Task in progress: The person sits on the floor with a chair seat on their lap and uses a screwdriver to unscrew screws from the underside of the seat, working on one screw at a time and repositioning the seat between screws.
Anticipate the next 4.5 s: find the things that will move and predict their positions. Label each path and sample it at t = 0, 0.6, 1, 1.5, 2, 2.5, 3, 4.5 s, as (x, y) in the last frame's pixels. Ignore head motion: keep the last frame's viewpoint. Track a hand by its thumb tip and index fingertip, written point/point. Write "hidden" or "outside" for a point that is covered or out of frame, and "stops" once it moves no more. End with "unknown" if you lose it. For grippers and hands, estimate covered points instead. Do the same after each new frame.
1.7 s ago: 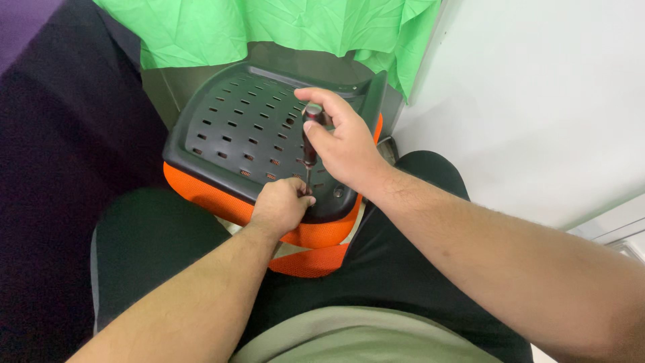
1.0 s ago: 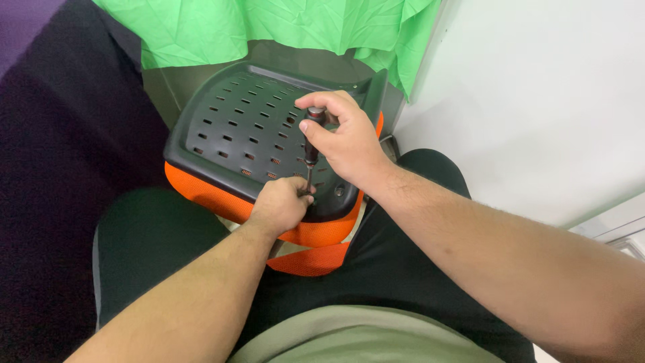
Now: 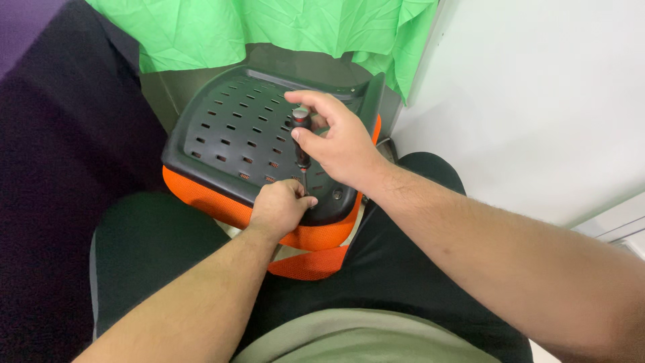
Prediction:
left hand: (313, 203)/(301, 204) (314, 205)/(300, 203) (313, 202)/(301, 202) (313, 202)/(306, 195) (314, 200)/(310, 191) (313, 202)/(310, 195) (312, 202)/(307, 198) (317, 200)/(303, 201)
right hand: (300, 137)/(290, 101) (303, 130)/(287, 104) stops

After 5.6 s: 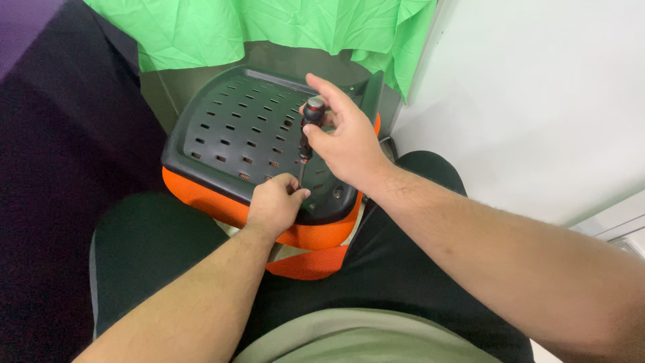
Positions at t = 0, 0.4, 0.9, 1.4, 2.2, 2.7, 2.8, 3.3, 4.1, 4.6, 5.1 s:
black and red screwdriver: (307, 139) (328, 143) (333, 150) (322, 153) (321, 132) (321, 131) (322, 131) (317, 131) (311, 137) stops
left hand: (309, 191)/(297, 192) (304, 195)/(300, 185) (323, 199)/(316, 193) (314, 187)/(307, 191) (305, 184)/(302, 185) (303, 187)/(302, 187) (305, 184)/(302, 185) (306, 183)/(301, 184) (306, 187)/(303, 188) stops
right hand: (308, 130)/(308, 79) (332, 134)/(336, 109) (335, 140)/(338, 122) (324, 144)/(325, 128) (318, 115)/(325, 97) (319, 114)/(325, 96) (319, 114)/(325, 96) (313, 117)/(320, 100) (303, 129)/(303, 103) (309, 129)/(294, 105) (314, 112)/(293, 92)

